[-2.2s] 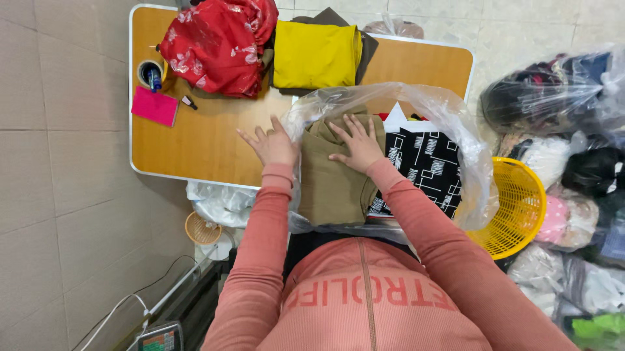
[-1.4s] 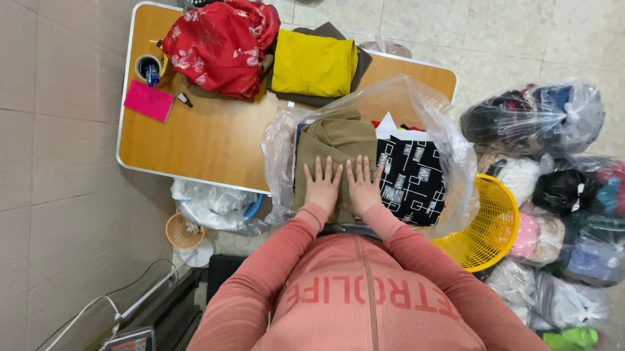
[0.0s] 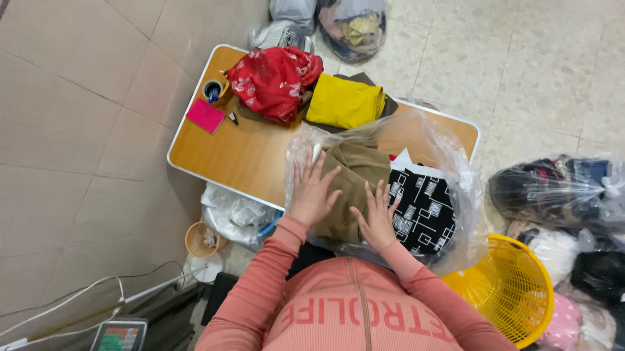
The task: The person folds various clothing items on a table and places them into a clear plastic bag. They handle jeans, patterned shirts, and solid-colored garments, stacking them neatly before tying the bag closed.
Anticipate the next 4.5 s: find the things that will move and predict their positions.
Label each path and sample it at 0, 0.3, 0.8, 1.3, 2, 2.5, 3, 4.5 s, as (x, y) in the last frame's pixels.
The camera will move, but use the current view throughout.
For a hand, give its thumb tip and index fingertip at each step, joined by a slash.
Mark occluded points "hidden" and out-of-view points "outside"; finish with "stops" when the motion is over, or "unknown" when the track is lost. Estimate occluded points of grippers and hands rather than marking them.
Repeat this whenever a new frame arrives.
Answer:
yellow folded garment: (345, 102) (345, 102) (345, 102) (346, 89) (337, 80) (326, 92) (382, 82) (363, 164)
left hand: (339, 193)/(338, 168) (302, 125)/(295, 102) (306, 93)/(308, 79) (341, 96)/(353, 77) (325, 84)/(335, 77) (314, 76)/(323, 73) (341, 83)/(359, 79) (351, 152)/(347, 143)
right hand: (353, 211)/(369, 184) (341, 151)/(359, 124) (369, 78)/(377, 83) (377, 101)/(377, 117) (375, 61)/(355, 75) (348, 89)/(348, 94) (392, 104)/(408, 87) (378, 186)/(392, 181)

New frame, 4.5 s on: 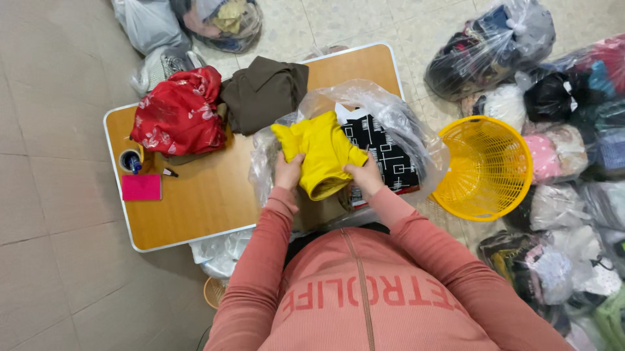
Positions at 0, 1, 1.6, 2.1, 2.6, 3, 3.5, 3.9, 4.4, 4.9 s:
yellow folded garment: (320, 153) (370, 148) (363, 146) stops
dark brown collared garment: (265, 94) (265, 94) (265, 94) (265, 94) (265, 94) (265, 94) (265, 94) (265, 94) (254, 89) (221, 82)
open clear plastic bag: (350, 151) (350, 151) (350, 151) (350, 151) (350, 151) (350, 151) (312, 146) (329, 151) stops
left hand: (302, 153)/(294, 147) (377, 172)/(361, 148) (358, 190)/(366, 173) (332, 193)/(319, 162) (334, 192)/(318, 165) (287, 156)/(275, 135) (234, 144)/(232, 136) (199, 120)/(197, 111) (217, 115)/(209, 93) (206, 102)/(207, 78)
right hand: (345, 167)/(353, 153) (392, 180)/(412, 169) (369, 178)/(371, 148) (364, 174)/(366, 142) (362, 176)/(365, 143) (345, 172)/(352, 137) (245, 113)/(241, 97) (266, 88)/(276, 95) (262, 92)/(275, 99) (237, 71)/(240, 88)

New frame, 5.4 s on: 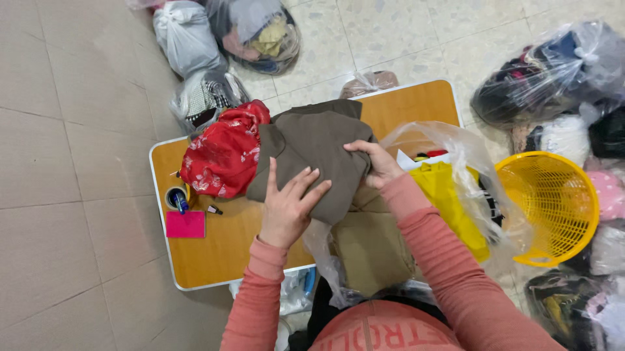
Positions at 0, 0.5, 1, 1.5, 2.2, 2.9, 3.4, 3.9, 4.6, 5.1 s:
dark brown collared garment: (312, 163) (401, 228) (407, 232) (437, 200) (443, 199) (446, 207) stops
left hand: (306, 197)/(328, 181) (440, 290)/(460, 274) (414, 301)/(437, 263) (439, 257)/(466, 241) (440, 258)/(467, 245) (440, 247)/(443, 208) (382, 203)/(393, 181) (347, 206)/(345, 185) (400, 252)/(393, 216) (401, 246)/(394, 216)
right hand: (348, 143)/(338, 141) (441, 214)/(427, 210) (438, 239)/(434, 222) (476, 193)/(471, 169) (477, 196)/(495, 169) (475, 204)/(502, 180) (457, 241)/(467, 206) (419, 249)/(423, 203) (403, 231)/(402, 203) (402, 235)/(399, 204)

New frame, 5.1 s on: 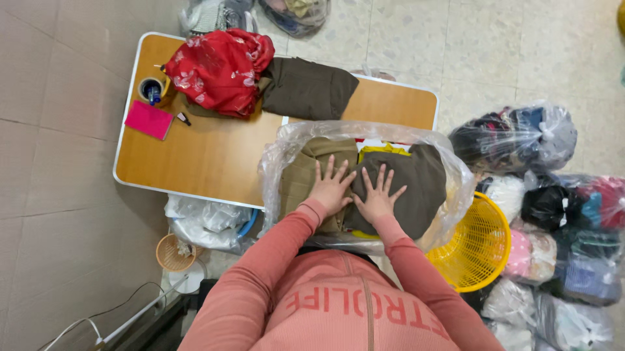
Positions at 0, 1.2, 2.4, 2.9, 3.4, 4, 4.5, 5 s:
dark brown pleated garment: (309, 89) (307, 88) (286, 69) (338, 51) (385, 185) (338, 174) (330, 175) (331, 177)
left hand: (349, 202)/(355, 173) (285, 114)/(283, 102) (266, 82)/(275, 59) (302, 67)/(318, 38) (344, 173)/(380, 173) (299, 201)/(326, 186) (296, 214)/(317, 196) (292, 176)/(299, 155)
right hand: (354, 199)/(364, 169) (321, 98)/(343, 100) (281, 66)/(282, 72) (384, 79)/(341, 65) (417, 167)/(399, 168) (361, 190)/(355, 181) (354, 197)/(368, 179) (351, 204)/(372, 180)

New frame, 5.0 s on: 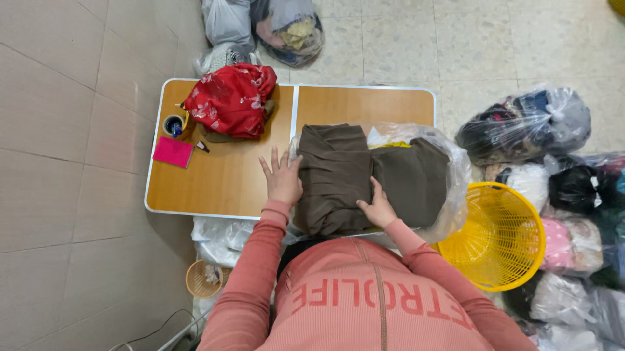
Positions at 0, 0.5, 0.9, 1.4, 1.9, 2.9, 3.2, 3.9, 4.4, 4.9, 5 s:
open clear plastic bag: (378, 183) (380, 182) (370, 170) (373, 182) (368, 165) (367, 176) stops
left hand: (295, 180)/(300, 160) (292, 140)/(289, 141) (274, 116)/(274, 122) (290, 136)/(293, 132) (290, 125)/(292, 103) (318, 139)/(321, 124) (315, 133)/(308, 132) (344, 191)/(338, 162) (327, 228)/(338, 188) (342, 232)/(337, 197) (344, 231)/(337, 197)
right hand: (358, 202)/(375, 176) (345, 178)/(356, 155) (352, 145)/(355, 138) (375, 145)/(373, 140) (384, 102)/(392, 87) (327, 146)/(332, 136) (336, 197)/(336, 164) (341, 228)/(337, 196) (357, 226)/(345, 197) (357, 240)/(346, 204) (354, 239)/(351, 201)

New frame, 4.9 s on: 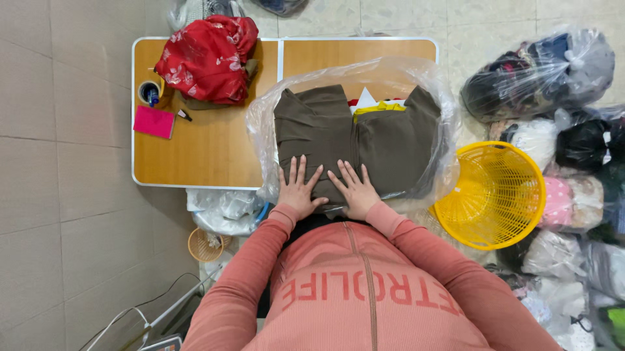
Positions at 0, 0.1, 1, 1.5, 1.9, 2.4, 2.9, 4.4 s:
left hand: (327, 200)/(322, 165) (329, 199)/(322, 165) (348, 185)/(348, 148) (355, 172)/(349, 142) (351, 174)/(346, 150) (347, 179)/(343, 154) (343, 174)/(339, 152) (213, 82)/(191, 38)
right hand: (344, 208)/(332, 172) (341, 207)/(337, 169) (378, 167)/(392, 136) (374, 170)/(379, 137) (363, 174)/(363, 139) (360, 176)/(362, 140) (343, 185)/(346, 154) (217, 86)/(210, 59)

